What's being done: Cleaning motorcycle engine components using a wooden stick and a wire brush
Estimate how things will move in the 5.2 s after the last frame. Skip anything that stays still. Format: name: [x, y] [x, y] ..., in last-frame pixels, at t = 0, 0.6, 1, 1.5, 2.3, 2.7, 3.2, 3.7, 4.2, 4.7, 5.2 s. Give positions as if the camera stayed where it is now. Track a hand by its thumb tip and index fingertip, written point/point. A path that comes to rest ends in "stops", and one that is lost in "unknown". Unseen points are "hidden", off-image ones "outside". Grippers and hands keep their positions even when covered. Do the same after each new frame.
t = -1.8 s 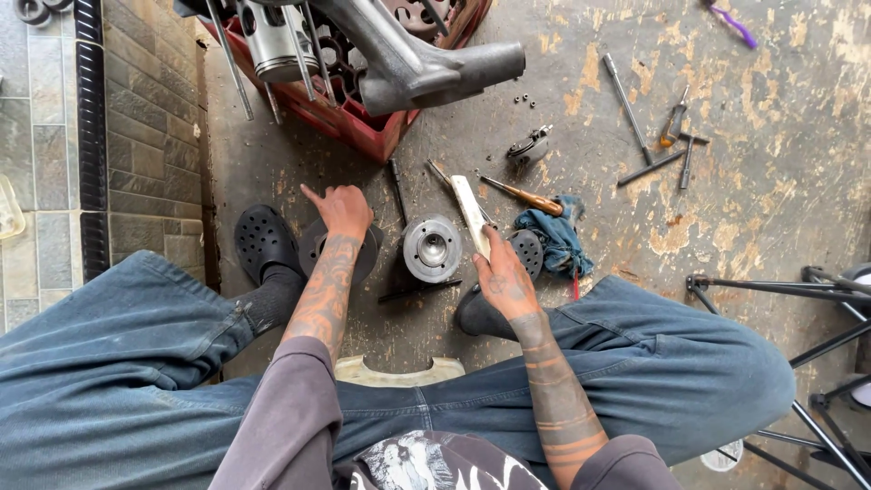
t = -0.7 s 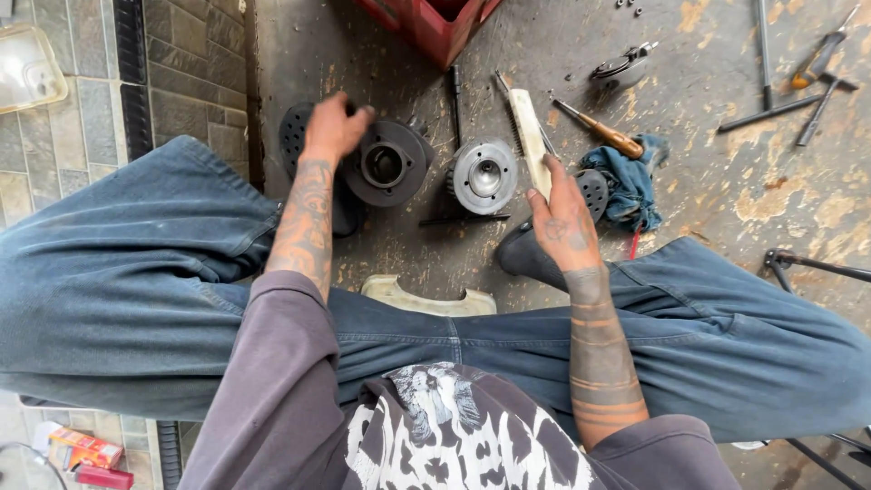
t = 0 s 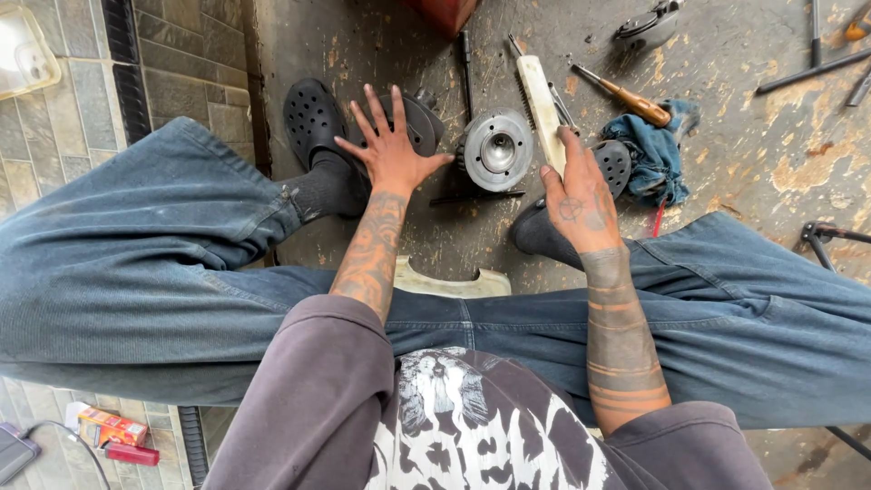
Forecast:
cream-handled wire brush: [543, 114] [552, 117] [549, 122] [554, 127] [500, 127] [494, 132] [459, 129] [456, 130] [454, 104] [450, 89] [454, 95]
black finned engine cylinder: [401, 131] [393, 101] [417, 89] [418, 98] [404, 100] [397, 104] [393, 98] [389, 93] [398, 94] stops
left hand: [454, 158]/[394, 89] [403, 132]/[393, 60] [419, 98]/[419, 59] [414, 133]/[417, 72] [383, 125]/[396, 79] [415, 93]/[388, 87] [416, 93]/[396, 90] [405, 86]/[393, 86] stops
right hand: [550, 170]/[565, 130] [557, 176]/[574, 134] [556, 176]/[572, 135] [558, 176]/[577, 135] [512, 185]/[522, 136] [496, 183]/[508, 141] [458, 177]/[465, 142] [463, 184]/[466, 144] [466, 153]/[461, 115] [453, 141]/[456, 103] [459, 153]/[456, 108]

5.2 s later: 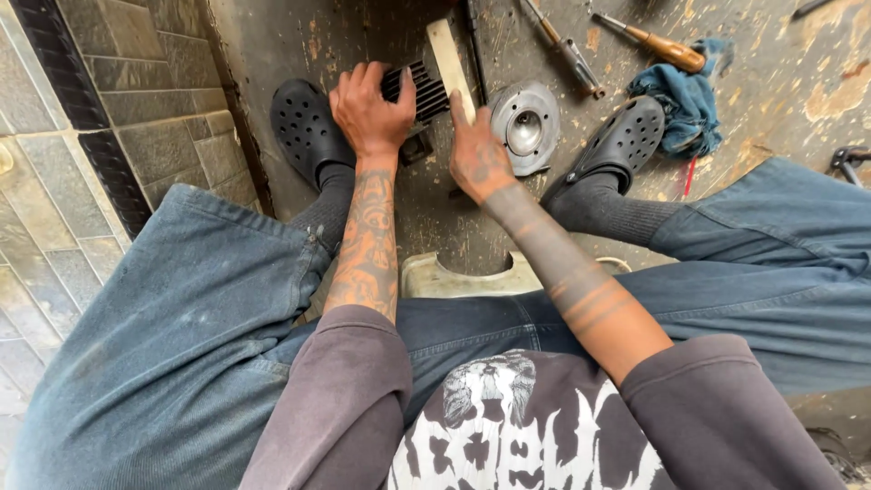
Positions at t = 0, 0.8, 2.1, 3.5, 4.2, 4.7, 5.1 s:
cream-handled wire brush: [452, 73] [473, 124] [461, 108] [467, 115] [492, 199] [519, 156] [497, 127]
round silver cylinder head: [524, 128] [524, 128] [524, 128] [524, 128] [524, 128] [559, 105] [549, 83]
right hand: [467, 142]/[456, 88] [485, 189]/[482, 144] [472, 180]/[472, 134] [476, 175]/[478, 129] [506, 247]/[508, 204] [533, 205]/[527, 165] [502, 186]/[510, 139]

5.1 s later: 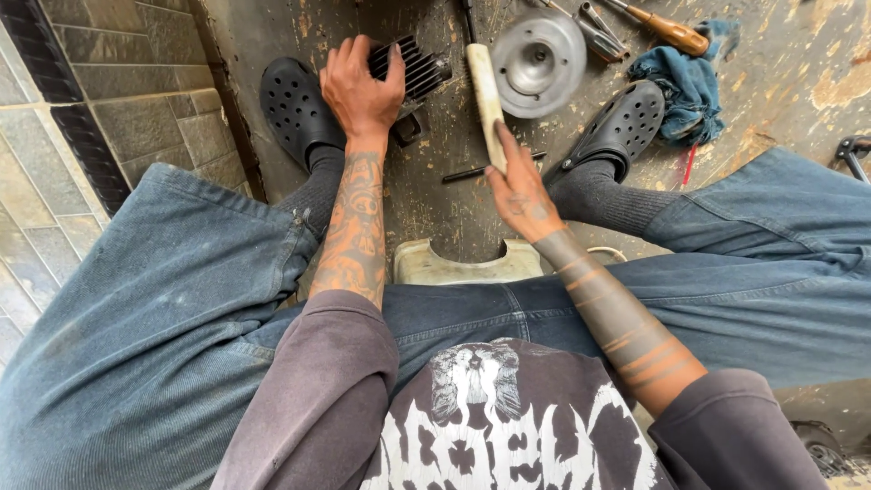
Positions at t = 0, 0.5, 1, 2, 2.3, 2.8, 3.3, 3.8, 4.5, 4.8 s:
cream-handled wire brush: [487, 105] [463, 98] [476, 91] [455, 87] [473, 37] [469, 59] [468, 74] [483, 82] [479, 97] [444, 37]
right hand: [491, 167]/[501, 118] [472, 171]/[474, 117] [474, 153]/[480, 106] [464, 157]/[463, 109] [467, 108]/[476, 58] [469, 128]/[472, 77] [479, 143]/[475, 92] [506, 148]/[497, 97] [507, 162]/[499, 111] [470, 94]/[456, 46]

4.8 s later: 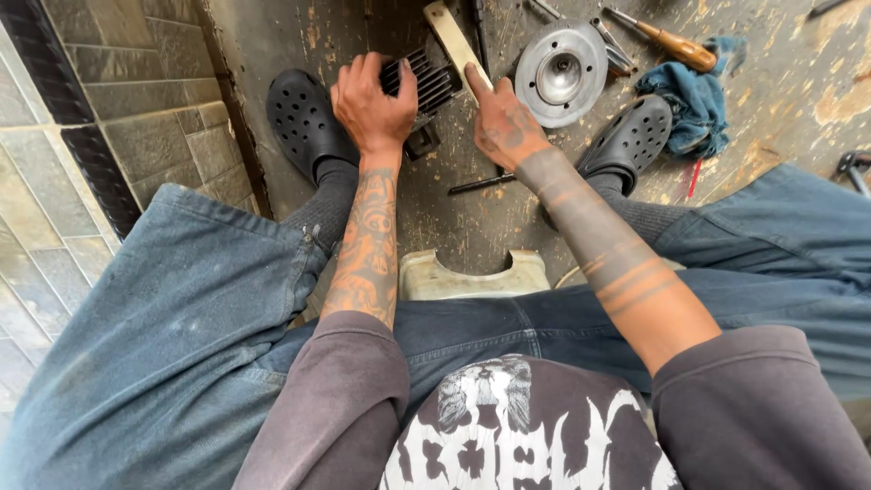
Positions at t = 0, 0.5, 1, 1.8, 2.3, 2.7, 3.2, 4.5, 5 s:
cream-handled wire brush: [457, 52] [448, 51] [448, 47] [478, 127] [482, 118] [465, 90] [467, 90] [471, 101] [476, 98]
right hand: [484, 108]/[470, 60] [466, 116]/[463, 63] [465, 104]/[455, 56] [489, 192]/[489, 146] [492, 177]/[491, 144] [482, 158]/[475, 111] [489, 149]/[478, 110] [486, 168]/[483, 121] [493, 161]/[489, 112]

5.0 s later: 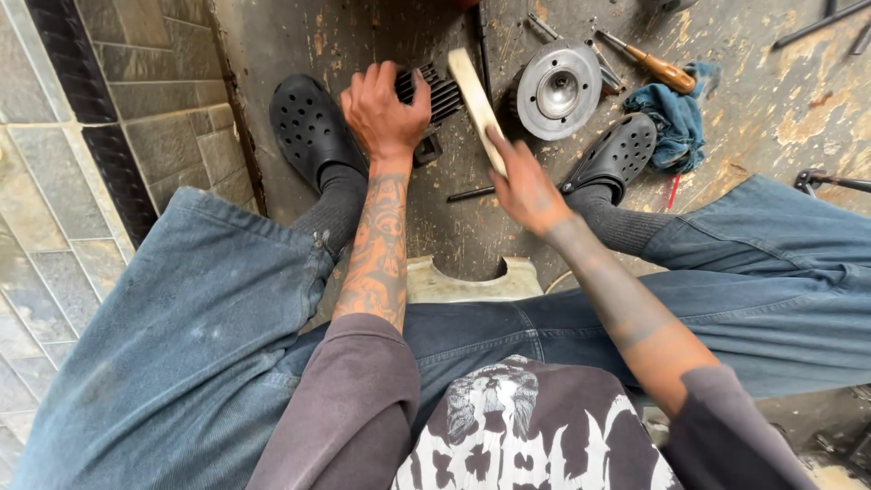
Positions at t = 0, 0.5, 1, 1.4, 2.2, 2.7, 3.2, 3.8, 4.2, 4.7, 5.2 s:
cream-handled wire brush: [479, 110] [479, 101] [479, 112] [464, 81] [462, 79] [457, 79] [460, 72] [459, 72] [454, 68] [453, 70] [447, 71]
right hand: [493, 172]/[492, 125] [500, 164]/[490, 117] [493, 174]/[492, 131] [482, 145]/[474, 98] [495, 136]/[483, 96] [487, 136]/[472, 92] [495, 128]/[477, 85] [497, 124]/[471, 82] [495, 115]/[468, 75] [497, 113]/[479, 75] [488, 107]/[465, 73]

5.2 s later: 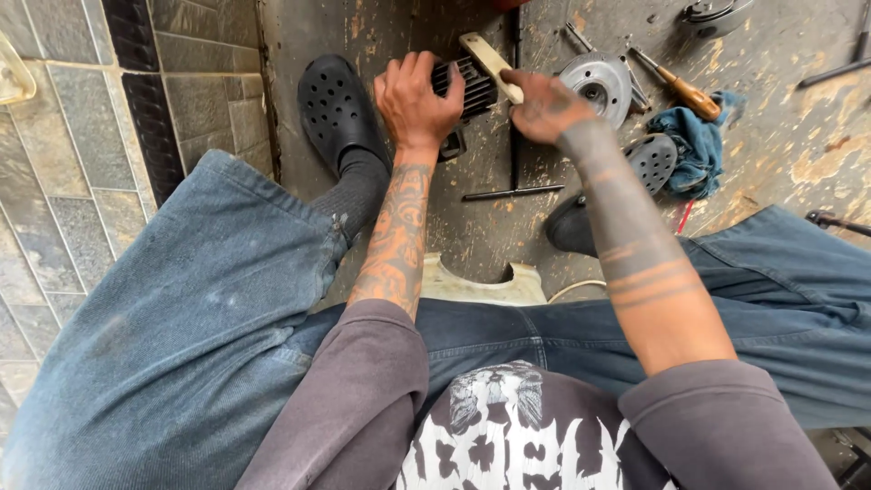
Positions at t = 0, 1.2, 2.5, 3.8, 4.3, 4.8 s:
cream-handled wire brush: [491, 68] [512, 100] [494, 59] [654, 191] [666, 193] [662, 199]
black finned engine cylinder: [455, 91] [451, 91] [451, 89] [467, 76] [390, 69] [390, 73]
left hand: [451, 65]/[434, 66] [451, 66]/[436, 64] [444, 58]/[431, 58] [480, 54]/[481, 34] [465, 95]/[435, 76] [460, 69]/[437, 56]
right hand: [529, 112]/[509, 72] [536, 155]/[525, 107] [510, 127]/[505, 77] [655, 257]/[667, 204] [663, 257]/[681, 207] [661, 262]/[678, 211]

